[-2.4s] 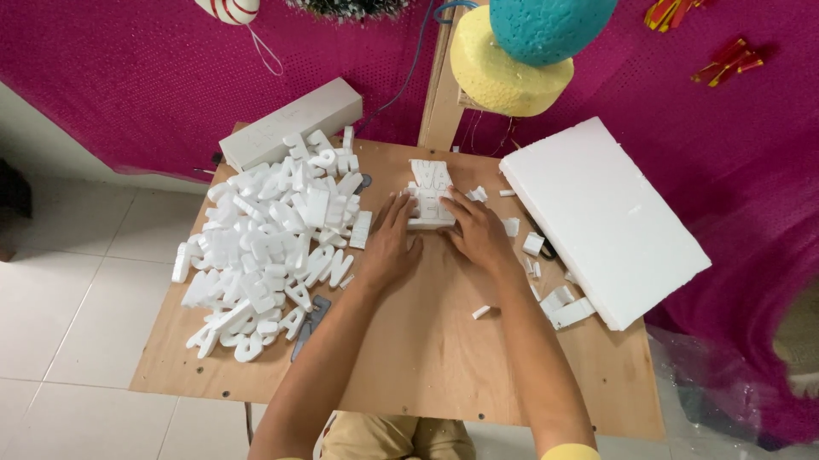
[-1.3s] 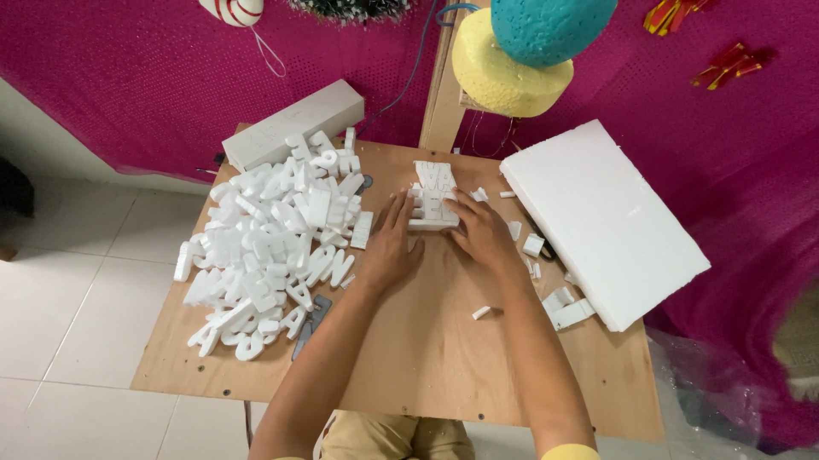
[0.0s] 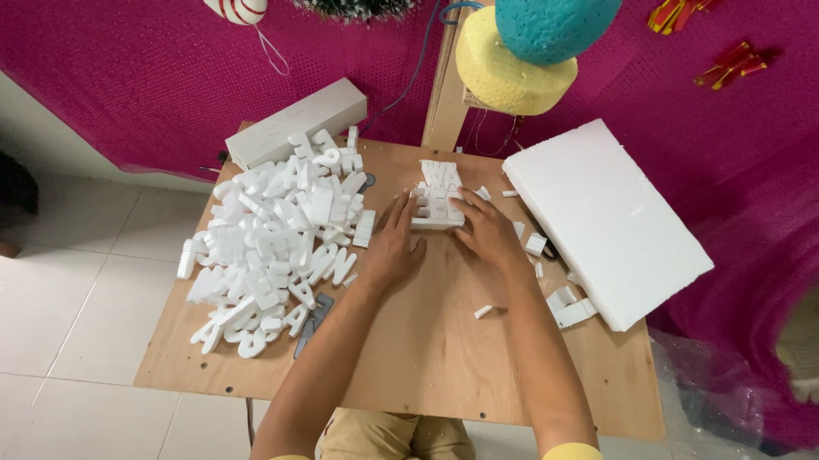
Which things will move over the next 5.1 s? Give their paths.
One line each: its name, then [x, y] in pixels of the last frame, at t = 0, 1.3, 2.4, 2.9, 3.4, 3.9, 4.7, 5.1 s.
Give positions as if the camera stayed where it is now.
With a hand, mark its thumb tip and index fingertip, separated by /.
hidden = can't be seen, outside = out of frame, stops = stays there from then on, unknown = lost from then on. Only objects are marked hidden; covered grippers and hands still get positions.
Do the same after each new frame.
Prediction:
white foam piece with traced letters: [440, 195] [442, 196] [442, 195] [442, 195] [442, 195] [440, 184] [569, 190] [469, 249]
left hand: [422, 241]/[415, 199] [424, 236]/[419, 210] [421, 233]/[412, 203] [418, 230]/[410, 203] [414, 226]/[407, 201] [412, 225]/[407, 200] [459, 286]/[459, 259] [443, 281]/[440, 232]
right hand: [460, 232]/[450, 201] [462, 234]/[453, 203] [463, 233]/[454, 203] [463, 234]/[455, 202] [464, 232]/[453, 200] [459, 215]/[452, 195] [553, 236]/[572, 224] [486, 285]/[479, 281]

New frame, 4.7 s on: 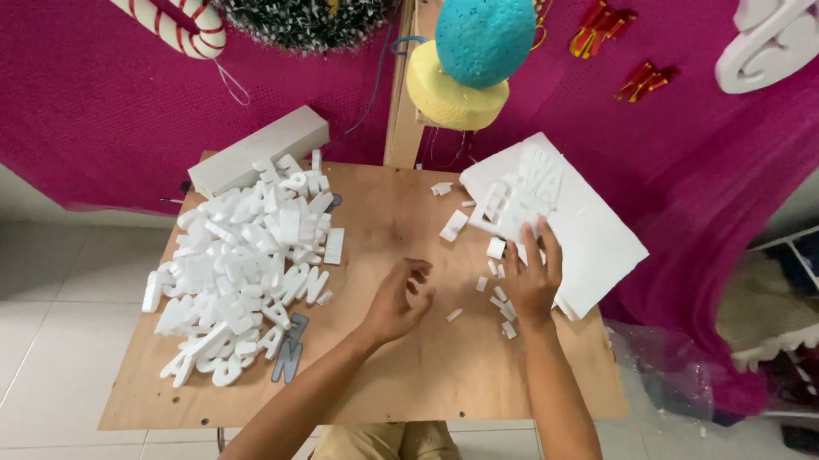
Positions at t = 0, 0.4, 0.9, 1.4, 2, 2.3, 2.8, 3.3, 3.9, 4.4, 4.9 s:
white foam piece with traced letters: [520, 195] [437, 256] [422, 257] [420, 257] [430, 259] [430, 266] [430, 265] [479, 232] [556, 218] stops
small white foam letter E block: hidden hidden hidden hidden hidden hidden hidden [411, 275] [415, 278] [429, 280] [433, 278]
left hand: [431, 293]/[428, 267] [415, 289]/[408, 243] [418, 283]/[406, 251] [417, 279]/[398, 245] [375, 255]/[412, 251] [410, 275]/[424, 259] [412, 273]/[422, 256] [399, 269]/[415, 261] [402, 271]/[415, 269] [418, 282]/[422, 261] [419, 273]/[422, 267]
right hand: [511, 238]/[525, 225] [455, 288]/[448, 285] [444, 291]/[447, 259] [442, 291]/[446, 263] [455, 283]/[453, 259] [455, 286]/[449, 262] [456, 286]/[448, 262] [497, 262]/[508, 239] [544, 256]/[566, 238] [425, 299]/[439, 271] [436, 293]/[445, 266]

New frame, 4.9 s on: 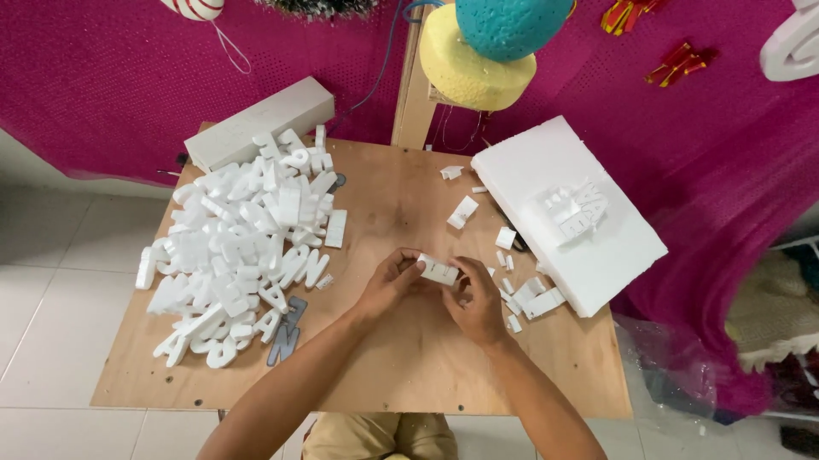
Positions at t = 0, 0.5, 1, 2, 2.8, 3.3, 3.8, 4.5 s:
small white foam letter E block: [438, 270] [440, 268] [439, 268] [426, 215] [420, 219] stops
left hand: [424, 264]/[427, 257] [426, 269]/[427, 256] [431, 275]/[428, 257] [379, 239]/[377, 218] [373, 225]/[375, 201] stops
right hand: [440, 285]/[451, 259] [447, 285]/[454, 257] [441, 286]/[449, 258] [424, 234]/[429, 213] stops

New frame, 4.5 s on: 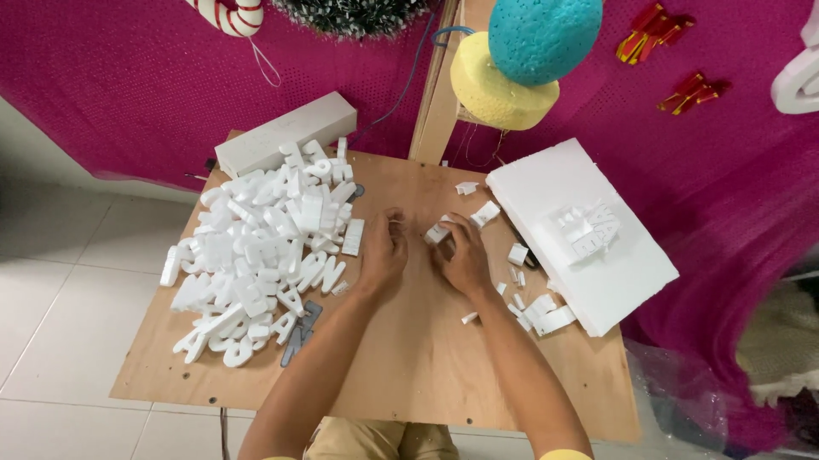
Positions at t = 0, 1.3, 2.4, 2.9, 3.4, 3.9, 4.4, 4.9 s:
small white foam letter E block: [438, 233] [437, 229] [456, 260] [446, 226] [431, 217] stops
left hand: [394, 237]/[397, 214] [405, 244]/[407, 220] [394, 242]/[401, 223] [396, 234]/[401, 213] [410, 221]/[419, 210] [413, 219]/[413, 212] stops
right hand: [434, 247]/[440, 225] [433, 244]/[440, 224] [448, 275]/[462, 230] [453, 237]/[449, 223] [447, 231]/[439, 215] stops

